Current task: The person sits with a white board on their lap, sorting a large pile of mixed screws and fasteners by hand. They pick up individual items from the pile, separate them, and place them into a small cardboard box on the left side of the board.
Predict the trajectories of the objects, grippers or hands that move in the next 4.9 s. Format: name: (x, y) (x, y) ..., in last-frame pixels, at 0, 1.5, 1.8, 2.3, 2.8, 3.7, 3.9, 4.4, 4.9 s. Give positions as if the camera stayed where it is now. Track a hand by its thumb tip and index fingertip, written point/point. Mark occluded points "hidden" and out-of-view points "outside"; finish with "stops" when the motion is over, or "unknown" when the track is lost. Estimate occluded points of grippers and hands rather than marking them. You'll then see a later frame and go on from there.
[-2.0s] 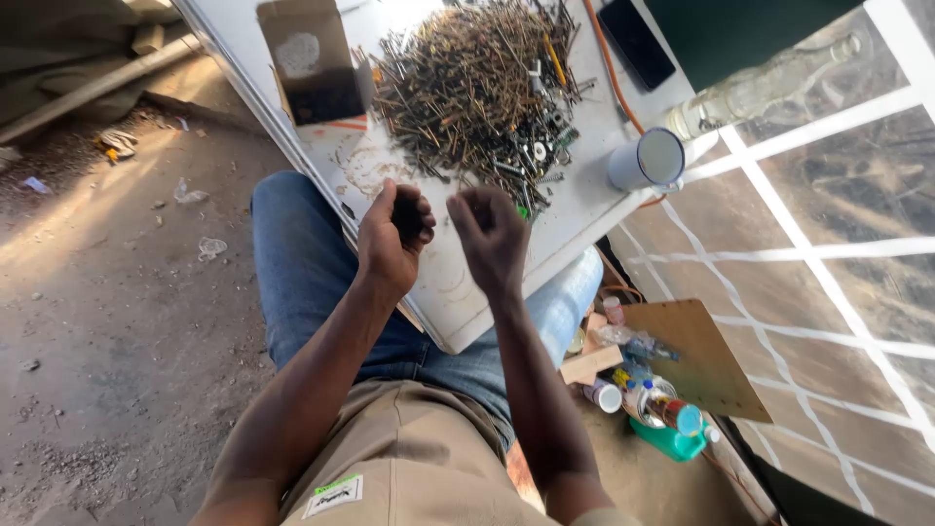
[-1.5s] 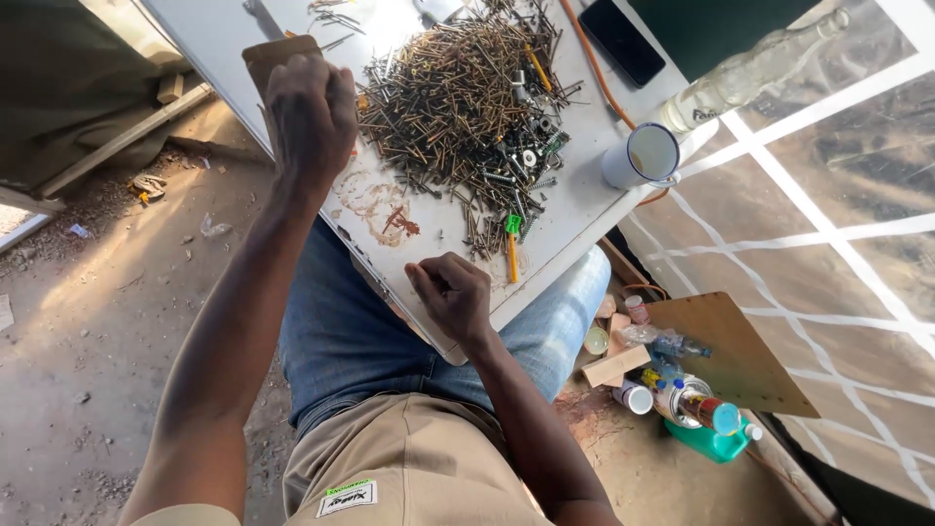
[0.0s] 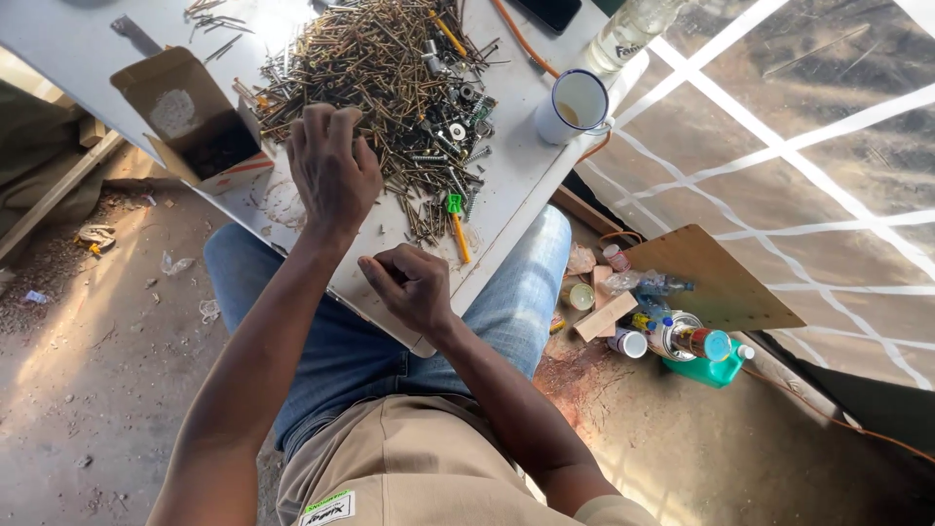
small clump of mixed screws: hidden (317, 108) (318, 109) (367, 213) (345, 227) (334, 222) (334, 222) (334, 222) hidden
left hand: (362, 143)/(359, 117) (320, 101)/(323, 92) (330, 100)/(326, 94) (371, 214)/(361, 209) (340, 225)/(336, 227) (283, 232)/(284, 236) (277, 237)/(277, 231) (270, 222)/(310, 234) (283, 220)/(317, 220)
right hand: (363, 256)/(372, 268) (362, 264)/(372, 274) (358, 260)/(369, 273) (366, 252)/(370, 267) (356, 241)/(367, 223) (374, 208)/(368, 209) (371, 200)/(367, 193) (356, 237)/(346, 224) (355, 206)/(353, 199)

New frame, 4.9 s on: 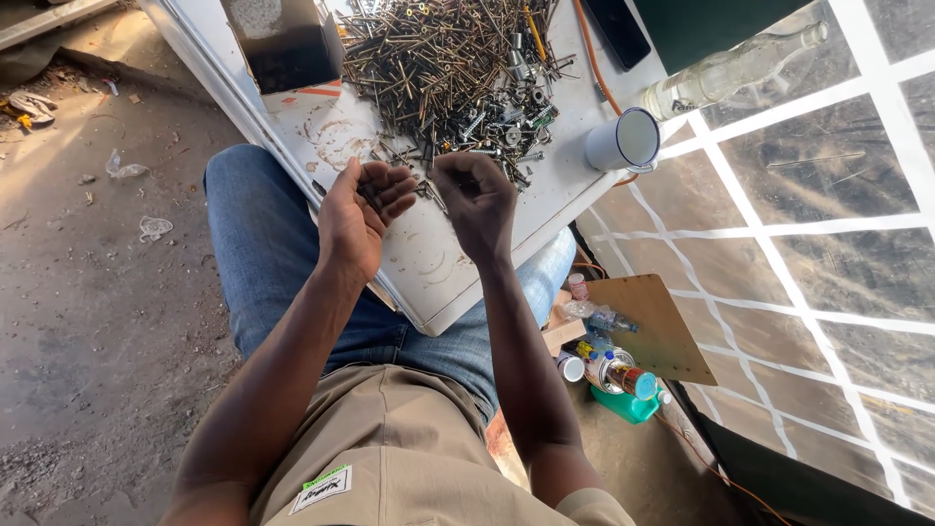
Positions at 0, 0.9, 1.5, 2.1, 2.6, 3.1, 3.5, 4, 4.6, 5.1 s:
right hand: (435, 169)/(436, 162) (410, 180)/(413, 171) (403, 184)/(408, 181) (418, 183)/(423, 178) (411, 154)/(406, 146) (413, 168)/(417, 161) (415, 161)/(423, 158) (416, 158)/(418, 151) (401, 170)/(411, 178) (421, 113)/(425, 112)

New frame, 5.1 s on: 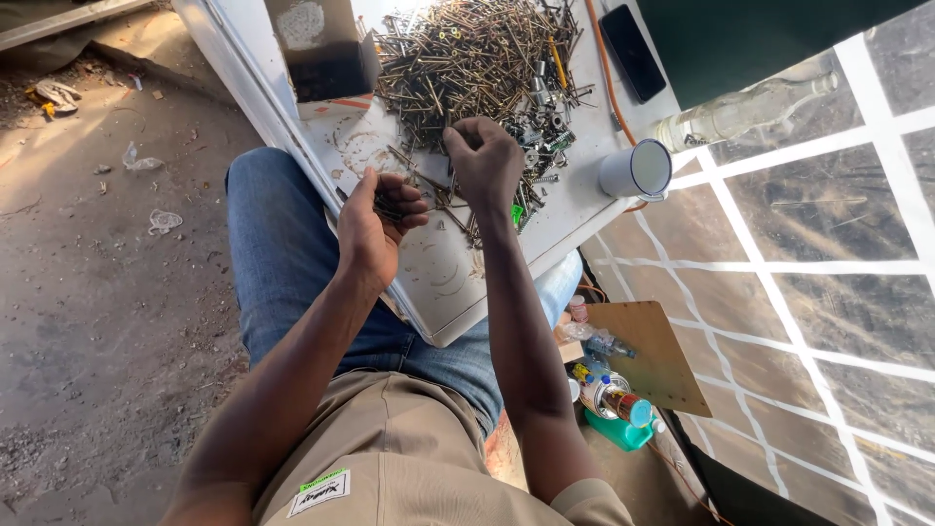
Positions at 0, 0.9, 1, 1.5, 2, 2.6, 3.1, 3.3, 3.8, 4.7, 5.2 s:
left hand: (365, 171)/(400, 182) (371, 170)/(407, 180) (371, 170)/(406, 178) (375, 167)/(411, 176) (371, 166)/(408, 178) (372, 167)/(395, 193) (369, 167)/(393, 198) (364, 165)/(377, 209) (367, 174)/(397, 204) (370, 175)/(407, 190) (373, 174)/(411, 188)
right hand: (447, 134)/(451, 133) (430, 141)/(445, 146) (442, 143)/(447, 148) (433, 186)/(434, 180) (444, 149)/(447, 153) (437, 157)/(438, 155) (488, 149)/(488, 151) (463, 160)/(464, 156) (456, 159)/(457, 154) (452, 159)/(449, 150) (445, 166)/(440, 162)

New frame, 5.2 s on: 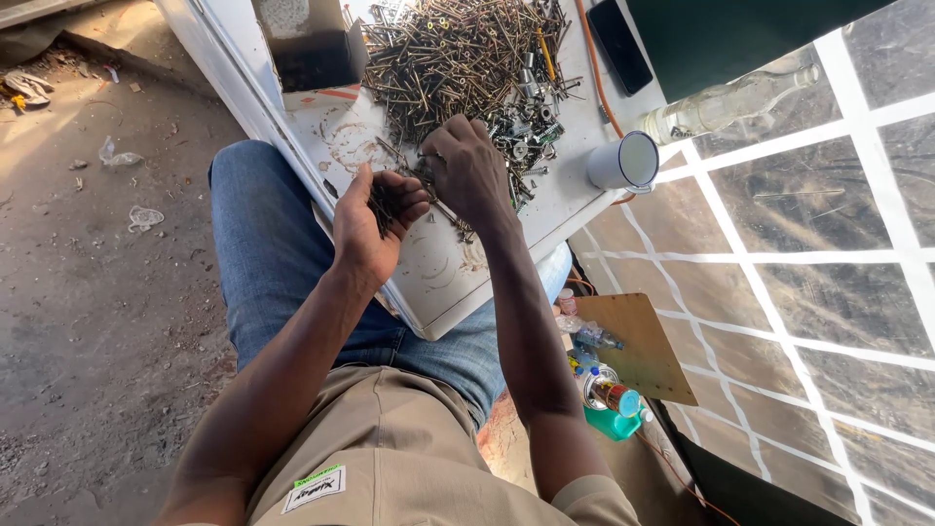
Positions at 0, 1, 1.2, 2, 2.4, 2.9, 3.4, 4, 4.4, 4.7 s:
left hand: (360, 166)/(398, 181) (357, 167)/(395, 180) (358, 167)/(396, 180) (356, 166)/(395, 177) (355, 165)/(390, 186) (352, 162)/(371, 206) (354, 161)/(376, 203) (357, 165)/(399, 174) (354, 165)/(391, 181) (360, 164)/(395, 181)
right hand: (433, 158)/(427, 154) (453, 171)/(446, 161) (455, 176)/(453, 163) (456, 176)/(457, 175) (443, 173)/(446, 170) (432, 190)/(435, 190) (455, 174)/(455, 174) (422, 186)/(433, 175) (433, 162)/(434, 156) (433, 162)/(438, 158)

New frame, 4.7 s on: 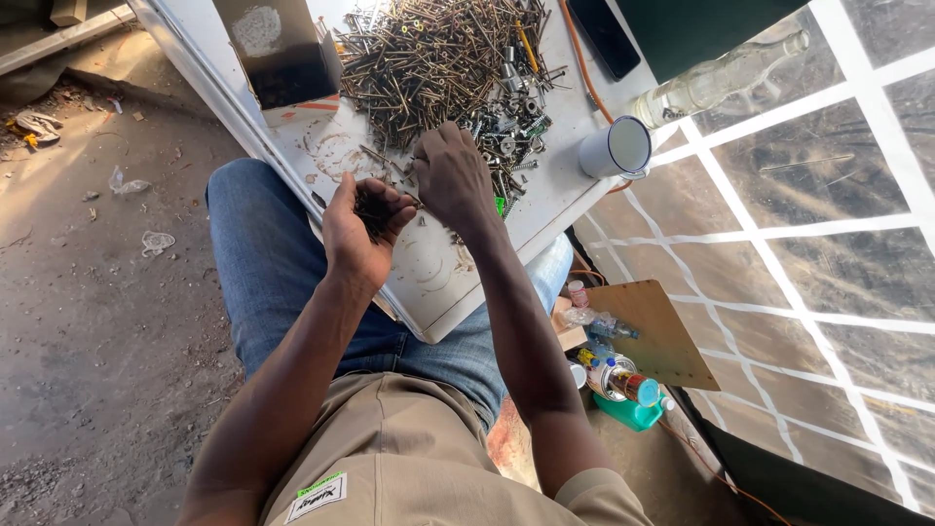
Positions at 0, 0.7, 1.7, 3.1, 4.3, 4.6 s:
left hand: (343, 175)/(379, 189) (347, 175)/(380, 192) (346, 173)/(373, 205) (350, 175)/(385, 188) (343, 176)/(376, 198) (356, 175)/(369, 215)
right hand: (417, 167)/(423, 162) (403, 163)/(412, 149) (462, 138)/(465, 134) (457, 143)/(452, 149) (432, 179)/(434, 178) (474, 168)/(472, 167)

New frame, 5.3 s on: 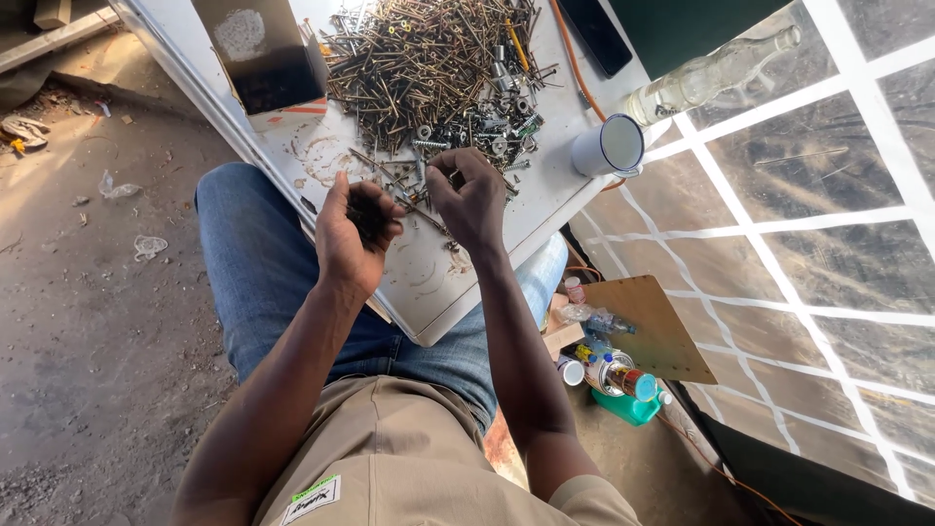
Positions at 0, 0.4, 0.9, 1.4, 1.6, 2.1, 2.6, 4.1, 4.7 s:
small open cardboard box: (264, 58) (264, 58) (264, 58) (264, 58) (264, 58) (264, 58) (264, 58) (264, 58) (233, 42)
left hand: (336, 172)/(374, 193) (337, 175)/(371, 207) (337, 176)/(370, 212) (336, 174)/(369, 207) (340, 171)/(380, 189) (320, 73)/(341, 123) (339, 55)/(311, 79) (324, 98)/(224, 17) (208, 58)/(212, 65)
right hand: (431, 171)/(431, 171) (463, 161)/(465, 156) (454, 163)/(455, 154) (448, 157)/(448, 157) (422, 177)/(432, 178) (384, 241)/(397, 251) (382, 249)/(393, 258) (382, 246)/(395, 260) (378, 242)/(390, 257)

